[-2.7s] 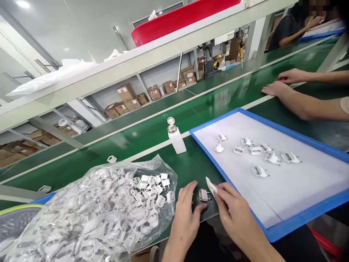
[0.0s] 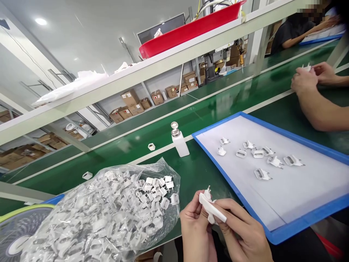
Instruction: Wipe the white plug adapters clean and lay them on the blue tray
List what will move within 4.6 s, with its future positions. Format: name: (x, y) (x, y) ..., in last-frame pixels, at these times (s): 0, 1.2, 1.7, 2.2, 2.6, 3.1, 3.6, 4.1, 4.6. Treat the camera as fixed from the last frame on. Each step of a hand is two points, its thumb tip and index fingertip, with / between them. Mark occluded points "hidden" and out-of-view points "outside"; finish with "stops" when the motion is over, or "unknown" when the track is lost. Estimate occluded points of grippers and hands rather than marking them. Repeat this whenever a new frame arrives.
white wiping cloth: (212, 208) hidden (238, 195) (220, 215) (222, 211) (225, 193) (228, 178) (173, 134) (173, 133)
white plug adapter: (207, 196) (205, 196) (208, 202) (202, 201) (207, 191) (225, 160) (236, 140) stops
white plug adapter: hidden hidden hidden hidden hidden hidden hidden (169, 180) (203, 194)
left hand: (214, 203)/(206, 193) (201, 196)/(205, 193) (201, 198)/(208, 193) (203, 202)/(199, 194) (202, 193)/(204, 183) (246, 139)/(238, 127) (166, 189)/(174, 184) (165, 184)/(172, 188) (197, 199)/(204, 197)

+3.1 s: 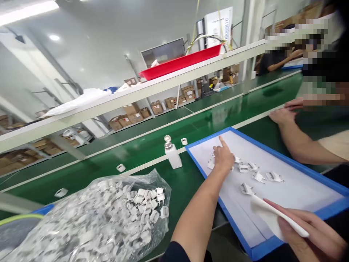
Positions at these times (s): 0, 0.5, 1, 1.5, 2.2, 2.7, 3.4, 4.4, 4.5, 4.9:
white wiping cloth: (206, 206) (209, 192) (167, 148) (167, 146) (189, 174) (195, 215) (194, 220) (185, 216) (182, 219) (181, 221)
white plug adapter: (211, 174) (224, 155) (224, 155) (224, 155) (224, 155) (224, 155) (224, 155) (224, 155) hidden hidden
white plug adapter: hidden hidden (156, 195) (188, 210) (187, 211) (190, 210) (190, 209) (175, 208) (175, 208) (180, 210)
left hand: (233, 154)/(226, 142) (156, 201)/(165, 196) (156, 196)/(162, 200) (186, 212)/(192, 211) (185, 216)/(189, 198) (181, 216)/(192, 203) (184, 214)/(192, 200) (183, 209)/(182, 202) (185, 211)/(185, 205) (190, 216)/(190, 213)

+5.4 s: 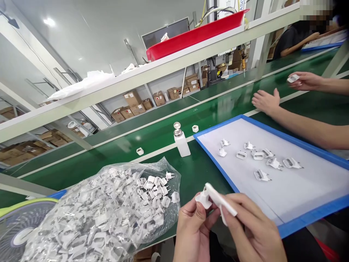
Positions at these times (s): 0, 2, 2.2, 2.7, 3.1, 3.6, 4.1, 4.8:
white wiping cloth: (219, 201) (215, 164) (188, 121) (176, 133) (175, 133) (175, 132) (175, 132) (178, 127)
white plug adapter: (203, 199) (236, 146) (236, 146) (236, 146) (236, 146) hidden hidden hidden
white plug adapter: hidden hidden hidden (169, 191) (205, 198) stops
left hand: (204, 202)/(208, 199) (173, 195)/(179, 191) (168, 207)/(181, 198) (168, 198)/(173, 188) (201, 206)/(208, 194) (202, 205)/(208, 192) (206, 207)/(207, 187) (176, 152)/(180, 131)
right hand: (226, 212)/(214, 197) (206, 158)/(212, 167) (189, 129)/(188, 133) (178, 141)/(177, 136) (178, 141)/(177, 135) (178, 138)/(177, 132) (178, 138)/(177, 132) (178, 131)/(178, 126)

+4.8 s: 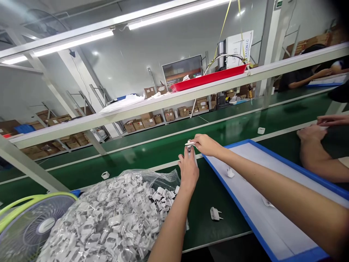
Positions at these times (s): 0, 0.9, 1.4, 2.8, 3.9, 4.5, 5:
left hand: (188, 165)/(193, 147) (188, 167)/(193, 148) (188, 168)/(193, 149) (204, 222)/(211, 214) (190, 166)/(193, 147) (189, 166)/(194, 147) (196, 179)/(200, 157)
right hand: (191, 147)/(191, 142) (191, 144)/(192, 139) (191, 144)/(192, 141) (189, 154)/(189, 150) (196, 145)/(197, 145) (197, 143)/(197, 145) (191, 146)/(191, 145)

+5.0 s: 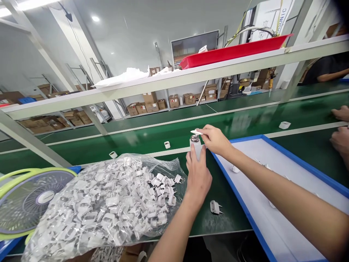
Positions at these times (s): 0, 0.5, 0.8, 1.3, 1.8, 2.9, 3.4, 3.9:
white wiping cloth: (196, 132) (219, 151) (232, 199) (221, 216) (216, 203) (218, 217) (227, 218) (236, 218)
white plug adapter: (215, 207) (215, 207) (218, 204) (215, 204) (212, 205) (220, 203) (224, 207) (228, 216)
left hand: (199, 171)/(206, 148) (210, 215)/(208, 190) (214, 209)/(218, 200) (204, 207)/(216, 202) (209, 207)/(219, 205) (222, 204)/(224, 212) (230, 213)/(228, 212) (235, 223)/(235, 219)
right hand: (197, 136)/(197, 134) (221, 152)/(224, 166) (235, 208)/(224, 194) (224, 231)/(216, 205) (220, 215)/(210, 203) (223, 230)/(213, 210) unknown

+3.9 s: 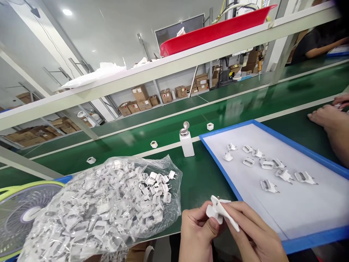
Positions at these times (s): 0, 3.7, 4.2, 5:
white wiping cloth: (225, 212) (216, 152) (185, 132) (201, 131)
white plug adapter: (214, 213) (255, 139) stops
left hand: (222, 219)/(225, 212) (202, 165)/(188, 156) unknown
right hand: (227, 222)/(213, 204) (216, 146)/(228, 159) (183, 138)/(184, 134) (198, 135)/(199, 129)

